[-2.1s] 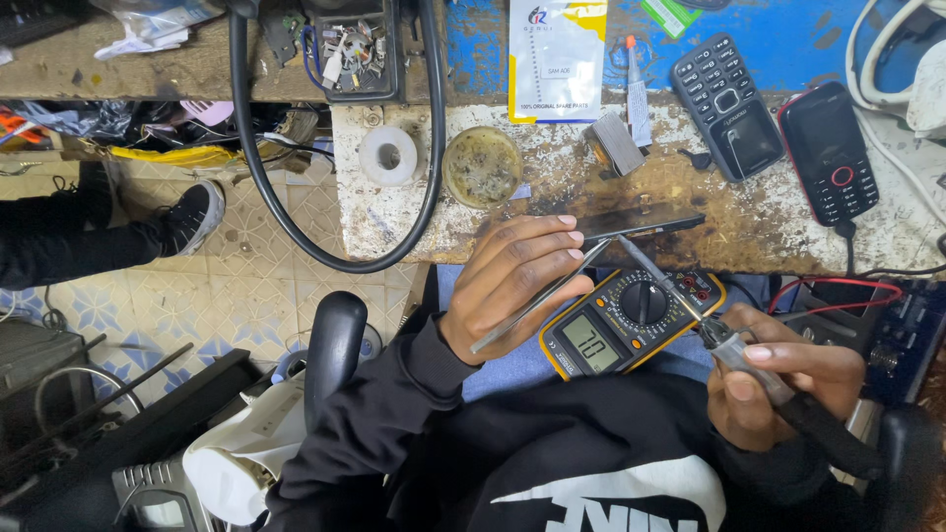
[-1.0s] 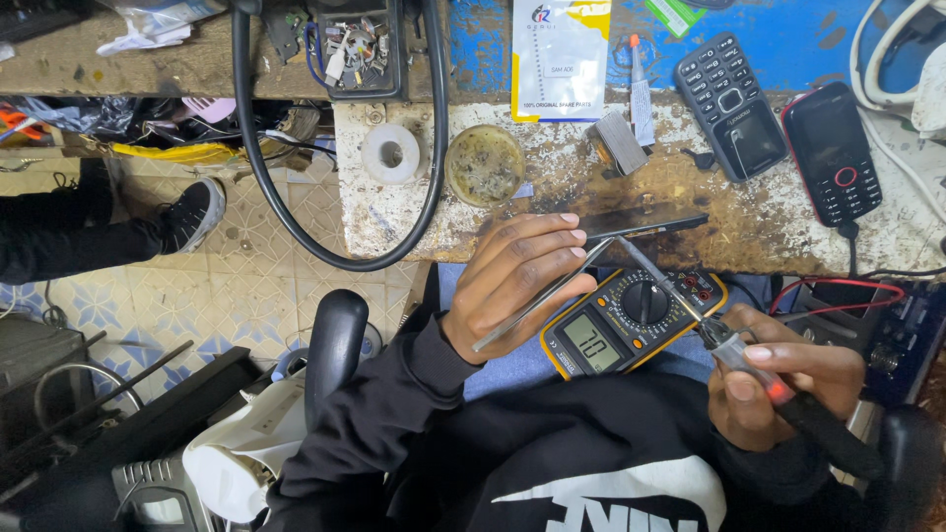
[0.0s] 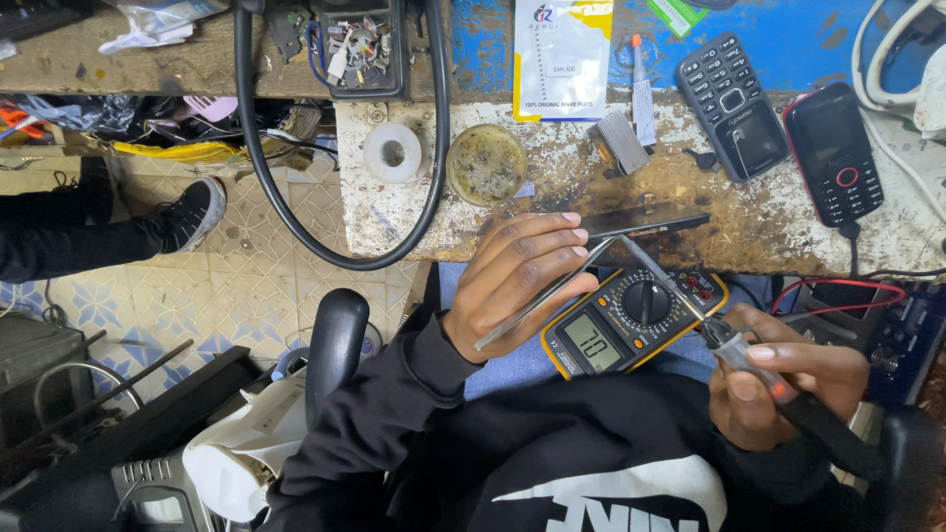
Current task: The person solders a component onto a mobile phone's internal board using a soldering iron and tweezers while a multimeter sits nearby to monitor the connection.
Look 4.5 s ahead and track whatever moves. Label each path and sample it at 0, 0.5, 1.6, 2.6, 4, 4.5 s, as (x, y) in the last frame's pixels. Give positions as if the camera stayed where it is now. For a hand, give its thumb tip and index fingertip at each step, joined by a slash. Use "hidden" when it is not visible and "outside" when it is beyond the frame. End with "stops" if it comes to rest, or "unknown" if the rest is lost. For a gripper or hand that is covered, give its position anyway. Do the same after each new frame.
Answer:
soldering iron with grey and black handle: (736, 353) (863, 328) (817, 204) (816, 211) (814, 218) (814, 218)
right hand: (750, 367)/(775, 351) (851, 331)/(885, 365) (888, 167)/(852, 196) (891, 181)/(844, 202) (895, 194)/(843, 209) (887, 193)/(844, 212)

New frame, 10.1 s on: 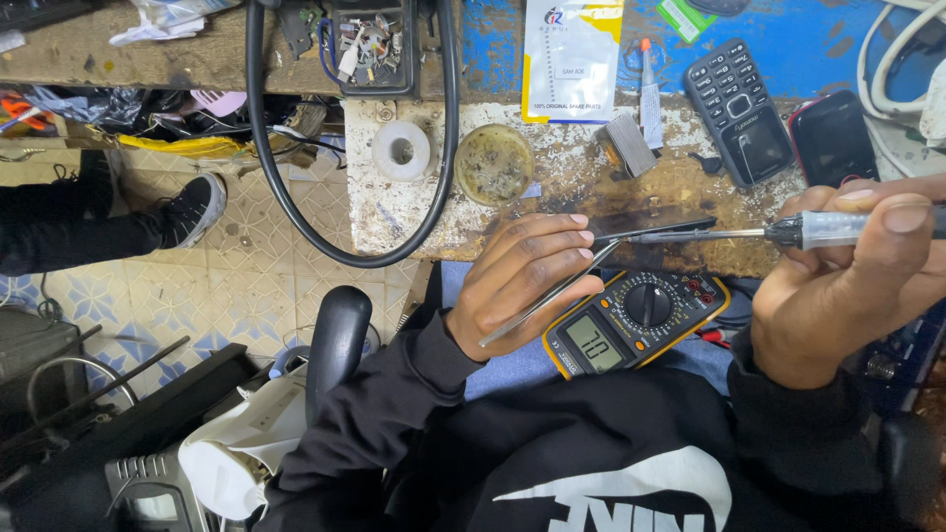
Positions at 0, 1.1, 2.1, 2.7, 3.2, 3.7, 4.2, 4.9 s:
right hand: (900, 207)/(848, 218) (895, 206)/(846, 218) (883, 204)/(854, 223) (877, 209)/(847, 224) (885, 204)/(853, 220) (881, 204)/(849, 224) (884, 205)/(846, 224) (901, 204)/(854, 227)

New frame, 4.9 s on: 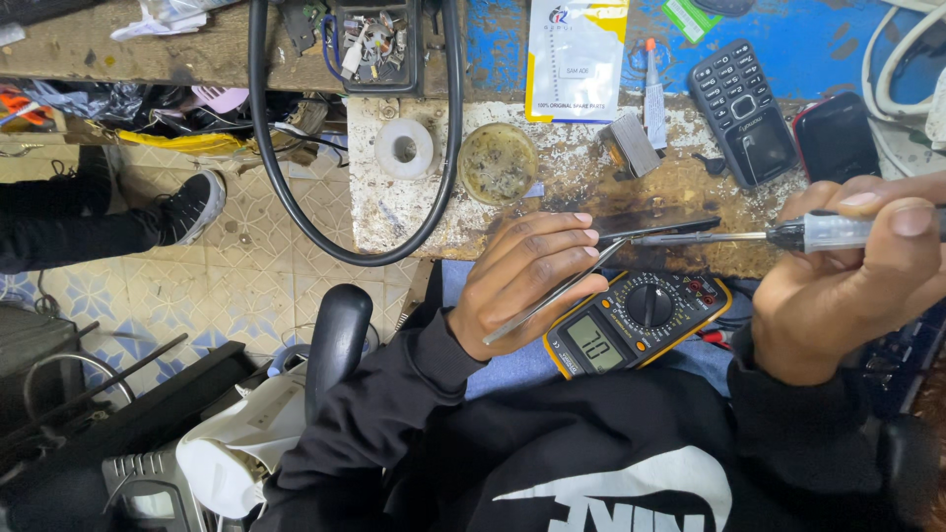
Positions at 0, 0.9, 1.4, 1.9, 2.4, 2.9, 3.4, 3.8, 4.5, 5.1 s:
right hand: (907, 205)/(858, 227) (898, 183)/(863, 201) (898, 184)/(863, 202) (895, 195)/(863, 212) (899, 202)/(862, 212) (894, 204)/(862, 217) (893, 203)/(865, 216) (893, 205)/(862, 215) (896, 203)/(865, 220) (898, 206)/(863, 227)

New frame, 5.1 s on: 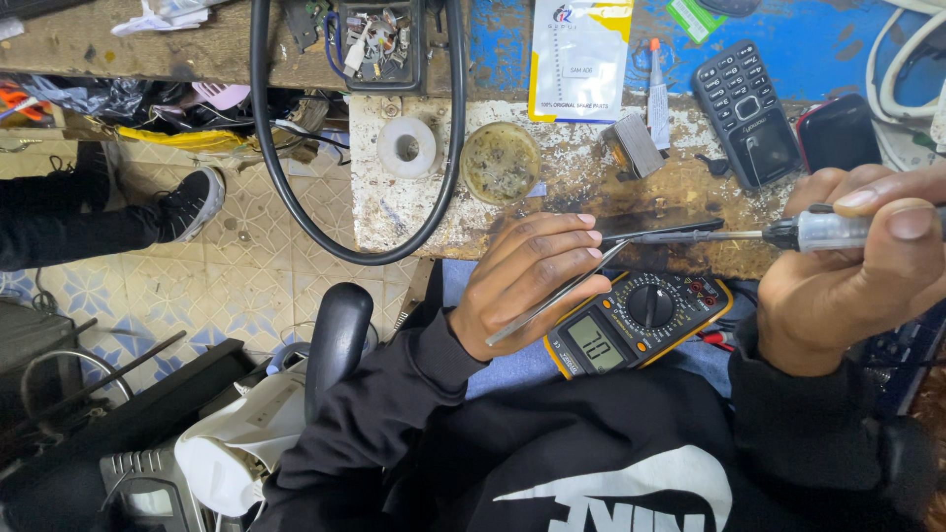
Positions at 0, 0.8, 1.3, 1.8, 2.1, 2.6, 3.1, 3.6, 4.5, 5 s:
soldering iron with grey and black handle: (820, 231) (820, 231) (822, 231) (824, 232) (822, 230) (823, 232) (824, 232) (828, 235) (835, 233) (846, 235)
right hand: (904, 209)/(868, 230) (906, 209)/(868, 221) (903, 208)/(868, 222) (901, 209)/(866, 226) (901, 207)/(865, 220) (902, 209)/(870, 229) (903, 210)/(868, 221) (911, 211)/(874, 226) (913, 216)/(887, 236) (928, 217)/(877, 226)

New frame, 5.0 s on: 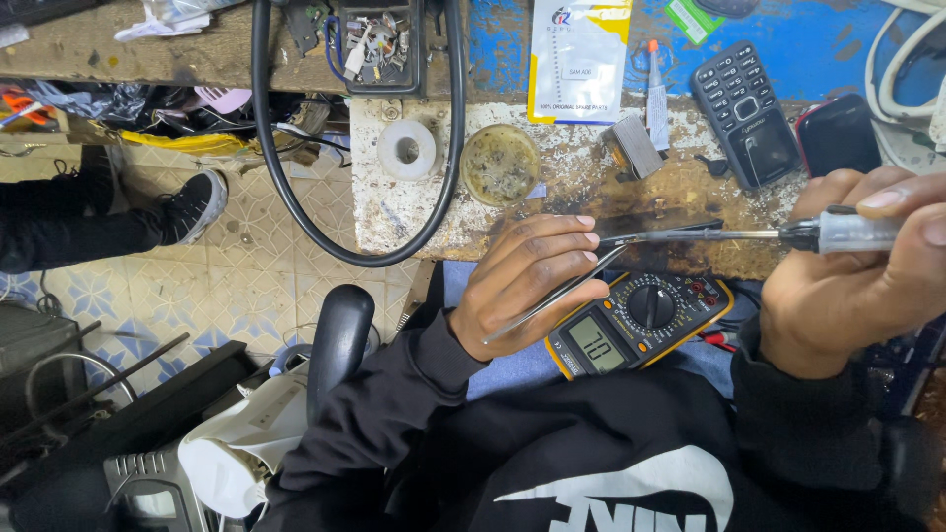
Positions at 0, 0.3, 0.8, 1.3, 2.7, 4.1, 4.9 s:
soldering iron with grey and black handle: (846, 233) (784, 257) (703, 189) (720, 197) (768, 331) (683, 313) (677, 307)
metal tweezers: (554, 296) (556, 296) (553, 299) (553, 297) (525, 338) (540, 368) (533, 345)
black smartphone with open back: (636, 231) (636, 230) (632, 238) (637, 233) (591, 333) (598, 279) (602, 269)
left hand: (610, 290)/(596, 262) (611, 291)/(596, 262) (609, 292)/(595, 265) (610, 289)/(598, 265) (553, 293)/(561, 240) (576, 345)/(590, 333) (576, 326)/(590, 313)
right hand: (927, 216)/(877, 225) (806, 292)/(811, 244) (683, 214)/(683, 207) (692, 235)/(711, 220) (659, 456)/(741, 361) (652, 340)/(661, 324) (654, 317)/(654, 322)

